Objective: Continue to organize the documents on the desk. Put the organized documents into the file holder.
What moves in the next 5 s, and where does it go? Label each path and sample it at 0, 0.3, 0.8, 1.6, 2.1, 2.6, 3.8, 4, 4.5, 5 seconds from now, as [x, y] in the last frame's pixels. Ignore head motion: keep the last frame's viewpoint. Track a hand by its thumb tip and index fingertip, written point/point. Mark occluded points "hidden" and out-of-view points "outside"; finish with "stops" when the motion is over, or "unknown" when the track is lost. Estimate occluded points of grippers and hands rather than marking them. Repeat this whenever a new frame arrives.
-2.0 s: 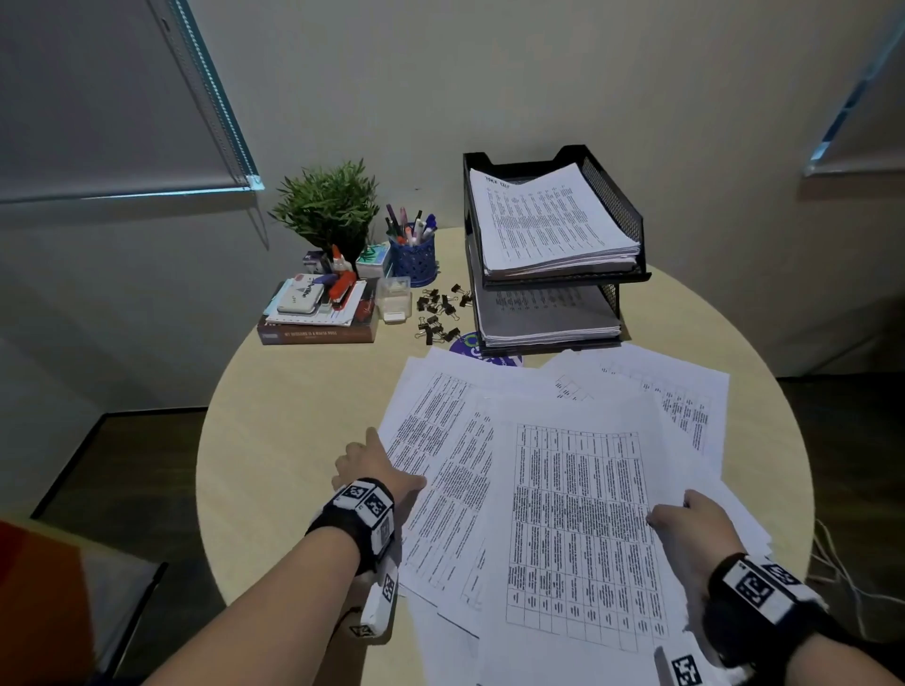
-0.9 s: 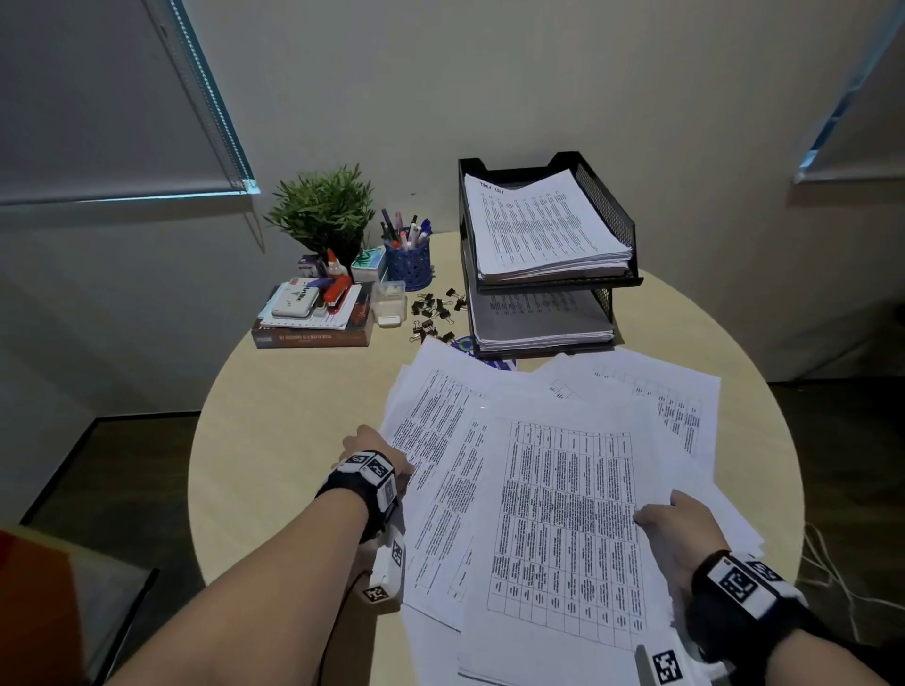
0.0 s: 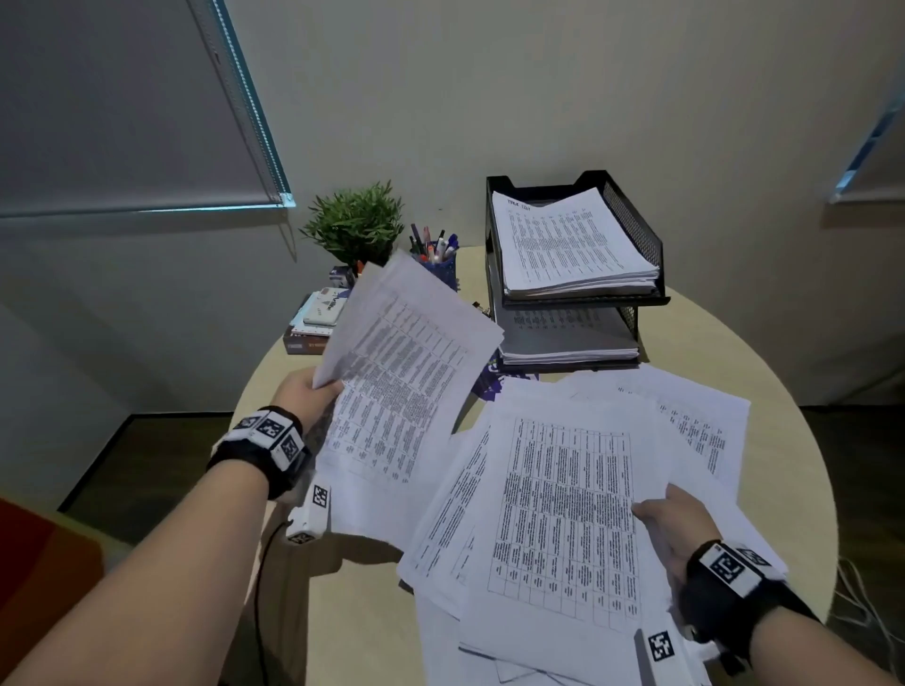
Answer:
stack of printed sheets: [561, 529] [559, 510] [543, 510] [522, 481] [540, 365] [541, 372] [556, 426] [570, 473] [581, 407] [579, 333]
few printed sheets: [399, 389] [382, 373] [477, 500] hidden hidden hidden hidden hidden hidden hidden
left hand: [341, 384]/[340, 387] [320, 364]/[317, 371] [426, 469]/[411, 456] [452, 455]/[441, 442] [481, 377]/[466, 336] [486, 366]/[479, 340] [517, 454]/[509, 434] [524, 522]/[511, 492] [506, 480]/[522, 452] [519, 363]/[514, 354]
right hand: [623, 495]/[644, 479] [622, 482]/[627, 463] [594, 482]/[588, 473] [575, 470]/[564, 442] [592, 370]/[607, 342] [585, 367]/[595, 349] [599, 447]/[607, 437] [606, 474]/[624, 468] [635, 433]/[617, 411] [626, 356]/[624, 355]

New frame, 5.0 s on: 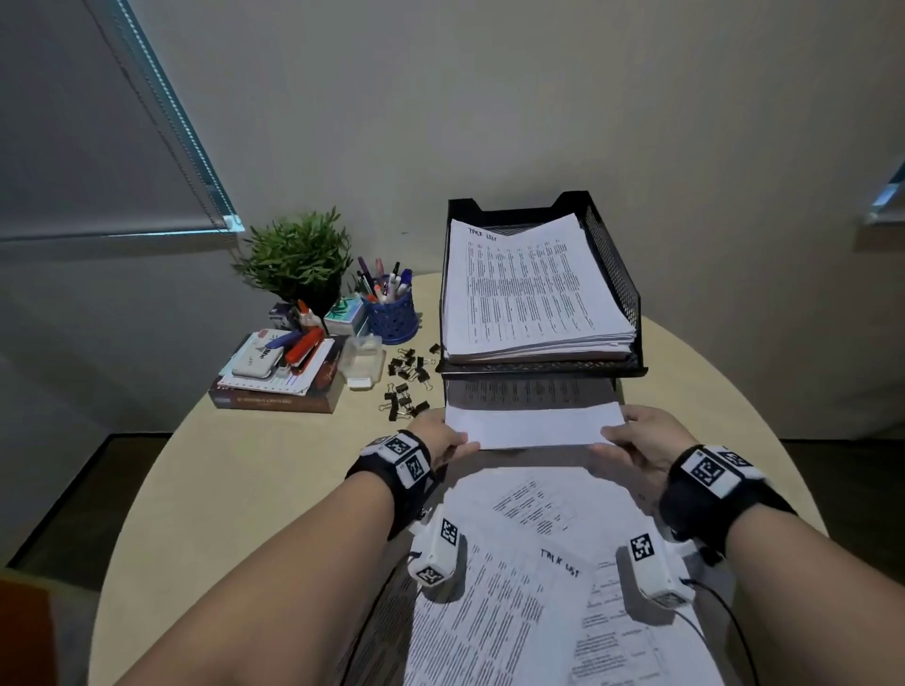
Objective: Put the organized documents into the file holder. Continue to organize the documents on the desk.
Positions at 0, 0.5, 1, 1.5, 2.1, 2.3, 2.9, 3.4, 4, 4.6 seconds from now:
stack of printed sheets: [534, 407] [529, 398] [499, 437] stops
sheet headed Task List: [488, 615] [488, 615] [488, 615] [470, 656] [415, 652] [376, 607] [341, 574] [368, 610] [395, 648] [401, 661]
gathered bundle of printed sheets: hidden hidden outside outside outside outside [564, 660] [614, 565] [653, 539] [664, 559]
left hand: [465, 438]/[464, 421] [462, 412]/[435, 415] [408, 548]/[380, 520] [398, 649]/[363, 593] [330, 596]/[307, 613] [285, 587]/[276, 595] [254, 589]/[254, 569] [283, 612]/[276, 578] [325, 628]/[338, 616] [333, 637]/[353, 614]
right hand: [594, 436]/[593, 432] [596, 412]/[609, 424] [590, 557]/[596, 554] [572, 679]/[587, 656] [612, 661]/[668, 618] [612, 666]/[673, 630] [697, 641]/[694, 632] [747, 611]/[745, 593] [770, 578]/[763, 561] [753, 614]/[736, 602]

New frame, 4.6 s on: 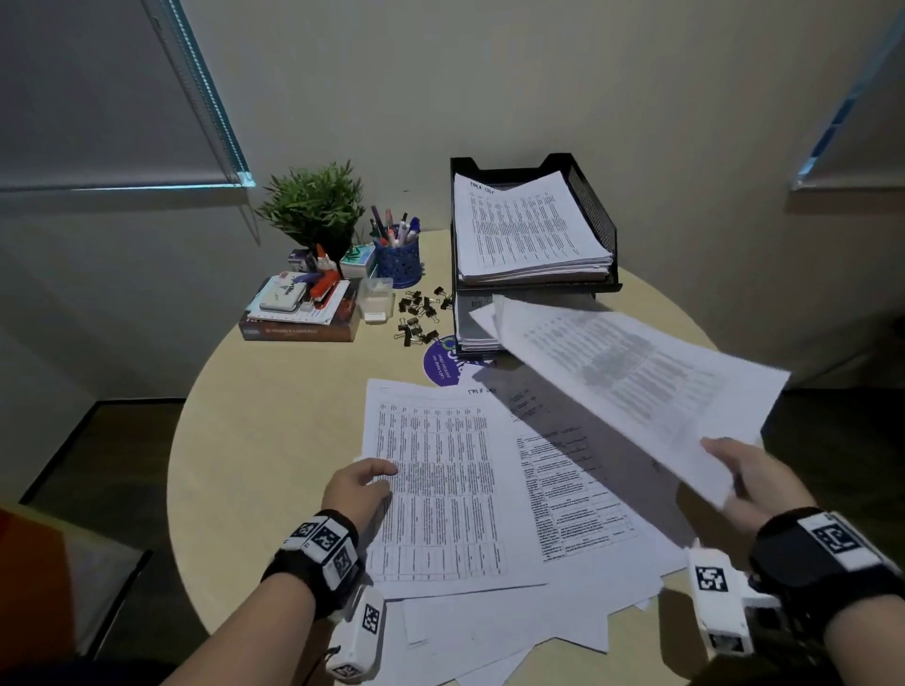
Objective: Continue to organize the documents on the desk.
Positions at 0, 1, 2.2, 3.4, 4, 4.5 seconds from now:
sheet headed Task List: [445, 481] [383, 430] stops
gathered bundle of printed sheets: [636, 382] [506, 432] [444, 444] [472, 476] [511, 459] [495, 455]
left hand: [380, 492]/[394, 476] [449, 454]/[428, 490] [376, 469]/[366, 481] [417, 468]/[408, 463] [452, 484]/[444, 478] [428, 473]/[423, 476]
right hand: [696, 441]/[684, 437] [573, 520]/[570, 519] [669, 461]/[663, 454] [695, 241]/[692, 233] [556, 354]/[562, 351] [616, 469]/[634, 443]

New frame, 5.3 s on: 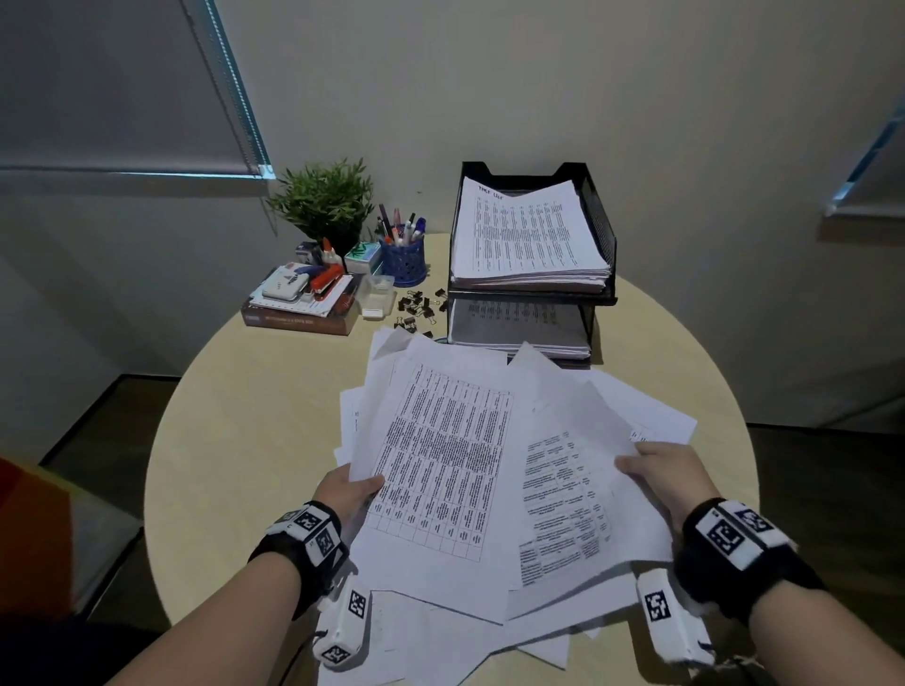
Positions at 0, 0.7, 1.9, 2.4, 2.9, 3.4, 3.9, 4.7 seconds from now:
gathered bundle of printed sheets: [441, 467] [429, 465] [426, 456] [449, 519] [515, 475] [497, 479] [501, 486] [440, 359]
left hand: [380, 476]/[377, 476] [365, 480]/[360, 471] [367, 474]/[361, 474] [406, 466]/[389, 466] [430, 439]/[398, 453] [405, 469]/[403, 466] [436, 489]/[429, 473] [385, 337]/[370, 299]
right hand: [616, 469]/[611, 466] [681, 353]/[677, 348] outside [730, 246]/[730, 240] [590, 366]/[583, 367] [594, 413]/[598, 428] [561, 469]/[559, 450] [476, 344]/[506, 314]

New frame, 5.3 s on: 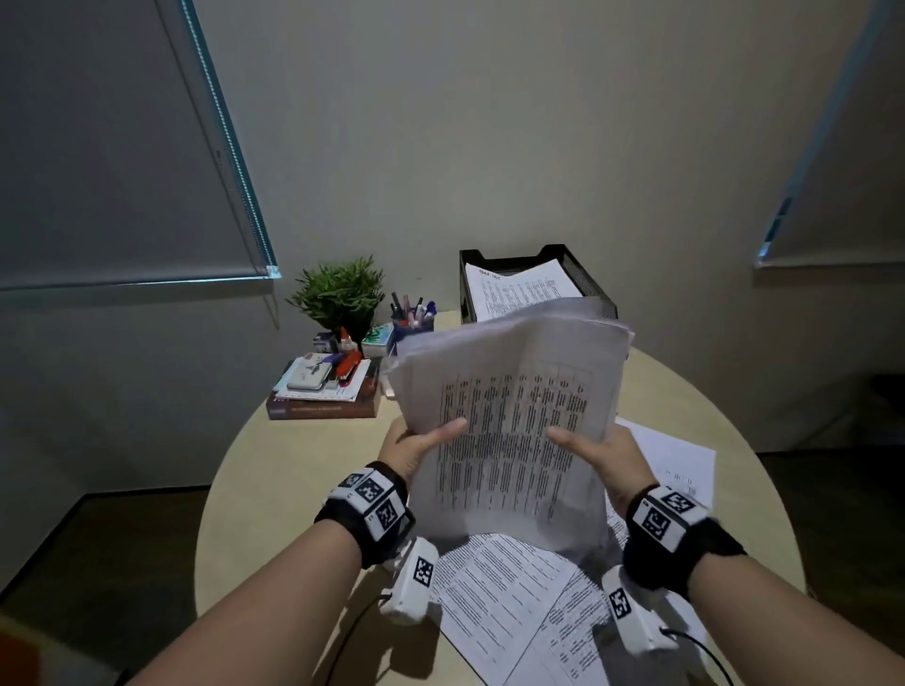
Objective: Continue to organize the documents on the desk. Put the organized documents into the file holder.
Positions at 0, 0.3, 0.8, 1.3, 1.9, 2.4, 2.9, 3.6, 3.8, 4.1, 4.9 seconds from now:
gathered bundle of printed sheets: [509, 431] [512, 411] [520, 428] [516, 434] [529, 428] [540, 403] [539, 429] [559, 481] [560, 446] [549, 406] [540, 391]
left hand: [471, 424]/[452, 393] [463, 402]/[444, 374] [488, 410]/[464, 378] [474, 417]/[478, 397] [482, 419]/[466, 393] [490, 439]/[473, 411] [502, 503]/[492, 493] [488, 567]/[510, 536] [488, 501]/[504, 477] [493, 441]/[497, 422] [480, 402]/[462, 404]
right hand: [543, 427]/[546, 416] [554, 401]/[565, 381] [564, 396]/[574, 374] [597, 326]/[591, 332] [558, 414]/[568, 397] [564, 427]/[577, 406] [579, 476]/[581, 482] [599, 510]/[611, 488] [615, 476]/[590, 450] [609, 431]/[590, 414] [595, 397]/[604, 397]

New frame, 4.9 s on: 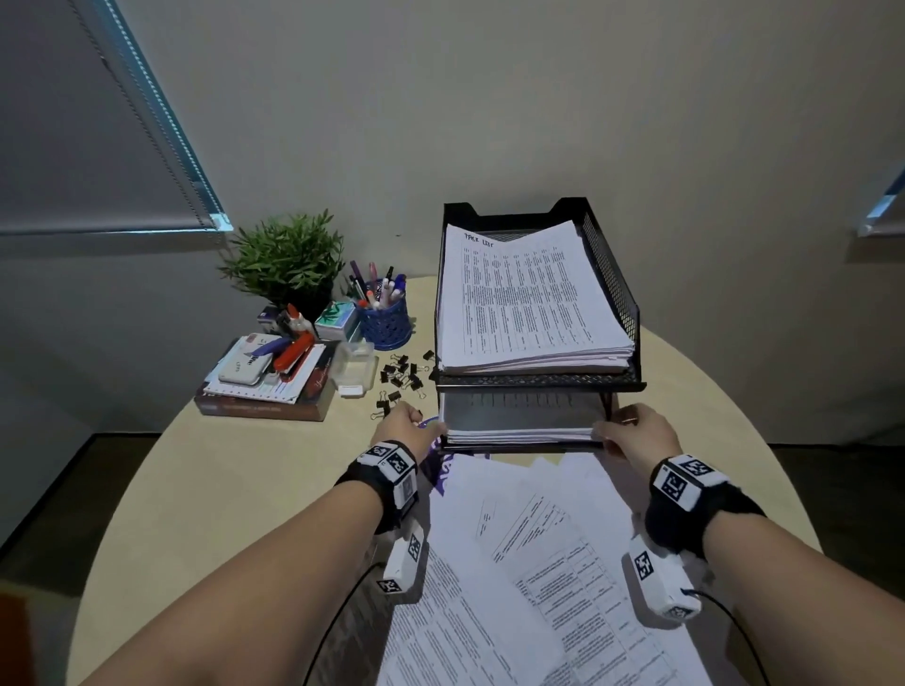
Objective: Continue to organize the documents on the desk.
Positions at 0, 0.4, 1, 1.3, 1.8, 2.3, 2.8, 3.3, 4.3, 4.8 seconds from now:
sheet headed Task List: [460, 615] [460, 615] [407, 628] [403, 629] [451, 622] [560, 388] [530, 280] [523, 300] stops
loose printed sheets: [580, 587] [580, 587] [580, 587] [580, 587] [580, 587] [580, 587] [554, 639] [552, 617] [544, 638] [558, 670]
left hand: [442, 421]/[418, 424] [378, 560]/[359, 557] [338, 684]/[292, 577] outside/[289, 584] [322, 655]/[327, 615] [421, 668]/[416, 627] [459, 671]/[434, 595] [429, 611]/[428, 610] [437, 605]/[412, 572] [459, 653]/[466, 632]
right hand: [596, 425]/[609, 426] [561, 587]/[569, 578] [489, 668]/[529, 650] [500, 677]/[519, 629] [583, 685]/[572, 664] [687, 495]/[678, 470] [610, 340]/[618, 328] [599, 334]/[606, 328] [638, 624]/[703, 586] [630, 640]/[670, 634]

